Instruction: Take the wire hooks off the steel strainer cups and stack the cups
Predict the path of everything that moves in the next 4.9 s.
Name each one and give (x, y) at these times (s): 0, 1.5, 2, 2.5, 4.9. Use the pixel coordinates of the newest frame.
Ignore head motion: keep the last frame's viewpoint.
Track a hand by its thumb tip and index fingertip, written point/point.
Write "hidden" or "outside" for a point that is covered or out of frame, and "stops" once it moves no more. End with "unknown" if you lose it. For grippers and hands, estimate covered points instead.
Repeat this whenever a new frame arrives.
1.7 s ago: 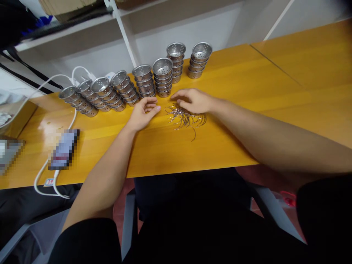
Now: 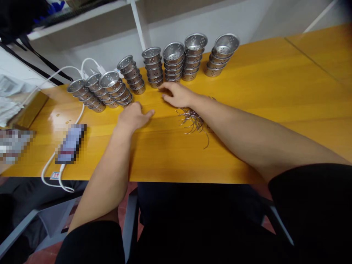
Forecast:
stack of steel strainer cups: (86, 96) (86, 96) (87, 91) (86, 88) (87, 88)
stack of steel strainer cups: (100, 90) hidden (102, 82) stops
right hand: (162, 98)/(155, 90) (164, 99)/(158, 96) (163, 100)/(158, 96) (167, 92)/(163, 88) (215, 64)/(236, 32)

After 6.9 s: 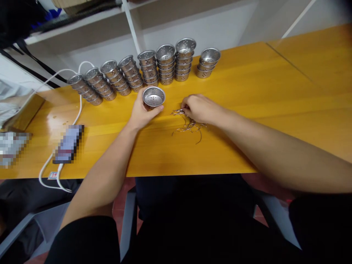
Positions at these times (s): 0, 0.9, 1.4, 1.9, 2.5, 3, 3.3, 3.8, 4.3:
steel strainer cup: (153, 98) (155, 101) (160, 100) (166, 104) (166, 104) (165, 105) (165, 105) (163, 102) (163, 103)
curved wire hook: (182, 110) (183, 93) (177, 92) (173, 94) (170, 98) (169, 105) (168, 106) (172, 97) hidden
left hand: (163, 109)/(154, 85) (167, 113)/(156, 89) (171, 111)/(160, 86) (178, 120)/(166, 93) (176, 116)/(168, 95) (175, 116)/(169, 96) (174, 116)/(169, 96) (173, 113)/(164, 92) (174, 114)/(165, 92)
right hand: (186, 109)/(181, 112) (181, 97)/(178, 95) (170, 92)/(175, 94) (165, 98)/(173, 100) (164, 99)/(170, 98) (167, 110)/(174, 104) (165, 111)/(174, 107) (168, 104)/(171, 100) (170, 115)/(164, 109)

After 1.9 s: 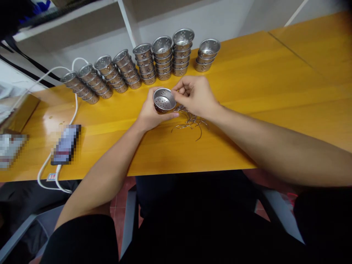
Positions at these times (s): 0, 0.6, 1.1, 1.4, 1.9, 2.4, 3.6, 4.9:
steel strainer cup: (164, 100) (165, 101) (163, 101) (163, 101) (161, 99) (161, 99) (152, 96) (149, 97)
steel strainer cup: (209, 48) (209, 48) (209, 48) (209, 48) (209, 48) (209, 48) (209, 48) (213, 55)
curved wire hook: (171, 90) (167, 94) (167, 101) (166, 102) (170, 92) hidden hidden hidden
left hand: (177, 117)/(164, 89) (175, 112)/(166, 92) (174, 113)/(167, 92) (173, 113)/(167, 92) (172, 109)/(162, 88) (172, 110)/(162, 88) (159, 103)/(147, 91) (153, 108)/(142, 88)
right hand: (162, 94)/(171, 96) (162, 95)/(168, 94) (164, 106)/(172, 100) (163, 108)/(173, 103) (166, 100)/(169, 96) (169, 111)/(162, 106) (213, 68)/(217, 48) (211, 68)/(212, 61)

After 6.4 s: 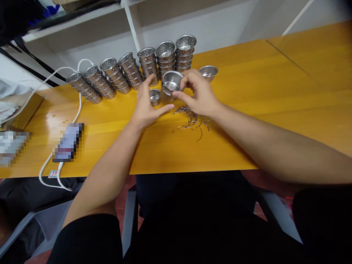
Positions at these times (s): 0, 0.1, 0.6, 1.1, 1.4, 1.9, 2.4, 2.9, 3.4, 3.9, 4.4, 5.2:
steel strainer cup: (170, 91) (161, 98) (158, 93) (154, 90) (154, 90) (153, 92) (151, 94) (162, 103) (163, 102) (160, 98) (162, 96) (163, 97)
steel strainer cup: (173, 81) (165, 89) (181, 72) (189, 85) stops
curved wire hook: hidden hidden hidden hidden hidden (185, 109) (178, 100) (176, 91) (176, 92) (177, 81) (174, 82) (172, 87)
left hand: (172, 109)/(155, 78) (175, 110)/(161, 82) (169, 105)/(156, 82) (165, 99)/(151, 81) (164, 99)/(150, 81) (162, 104)/(149, 81) (164, 105)/(150, 85) (174, 118)/(168, 95) (175, 117)/(167, 89) (172, 112)/(161, 87) (171, 109)/(161, 84) (173, 108)/(163, 84)
right hand: (168, 93)/(172, 88) (158, 104)/(163, 94) (172, 87)/(176, 77) (186, 91)/(190, 87) (188, 104)/(196, 104) (190, 105)/(187, 109) (181, 100)/(184, 99) (174, 93)/(178, 92) (173, 95)/(171, 94) (174, 85)/(177, 88) (173, 87)/(172, 84) (170, 90)/(170, 90)

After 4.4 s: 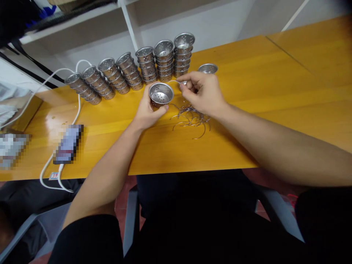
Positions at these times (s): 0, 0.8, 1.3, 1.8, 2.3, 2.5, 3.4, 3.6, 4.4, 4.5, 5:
steel strainer cup: (161, 95) (162, 96) (168, 99) (166, 99) (164, 103) (165, 103) (165, 101) (162, 99) (143, 87) (143, 88) (149, 92)
curved wire hook: (173, 81) (171, 86) (172, 87) (170, 88) (168, 99) (172, 101) (172, 94) hidden hidden hidden hidden
left hand: (171, 108)/(160, 83) (172, 107)/(161, 84) (177, 113)/(167, 86) (179, 112)/(165, 87) (175, 111)/(169, 97) (176, 116)/(170, 95) (176, 113)/(167, 92) (174, 110)/(164, 88) (152, 96)/(139, 80) (152, 95)/(139, 81) (157, 99)/(145, 86)
right hand: (172, 86)/(170, 83) (169, 89)/(169, 89) (167, 93)/(170, 92) (166, 95)/(169, 92) (167, 106)/(169, 98) (169, 109)/(174, 99) (165, 101)/(172, 94) (168, 104)/(169, 101) (185, 80)/(189, 78) (184, 82)/(190, 81) (180, 87)/(188, 85)

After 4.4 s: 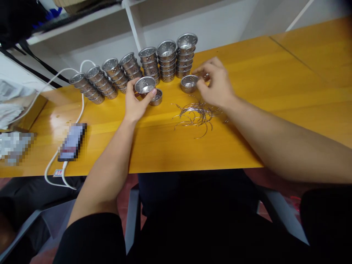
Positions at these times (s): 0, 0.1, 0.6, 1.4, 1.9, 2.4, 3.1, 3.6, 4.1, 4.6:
steel strainer cup: (145, 87) (146, 88) (151, 92) stops
steel strainer cup: (190, 84) (189, 84) (188, 84) (191, 85) (173, 85) (158, 92) (157, 94) (162, 99) (169, 106) (167, 99)
curved wire hook: hidden hidden hidden hidden hidden (193, 106) (192, 104) (179, 83) (176, 90) (179, 87)
left hand: (154, 95)/(141, 80) (154, 95)/(141, 81) (159, 99)/(147, 86) (157, 103)/(144, 79) (167, 110)/(157, 78) (167, 105)/(155, 81) (168, 107)/(157, 85) (172, 116)/(164, 89) (180, 123)/(173, 97) (178, 114)/(167, 85)
right hand: (187, 80)/(191, 78) (186, 82)/(192, 81) (182, 87)/(190, 85) (190, 87)/(187, 83) (176, 99)/(169, 95) (197, 108)/(198, 107) (198, 102)/(195, 103) (179, 82)/(182, 83) (172, 92)/(172, 88) (180, 86)/(178, 88)

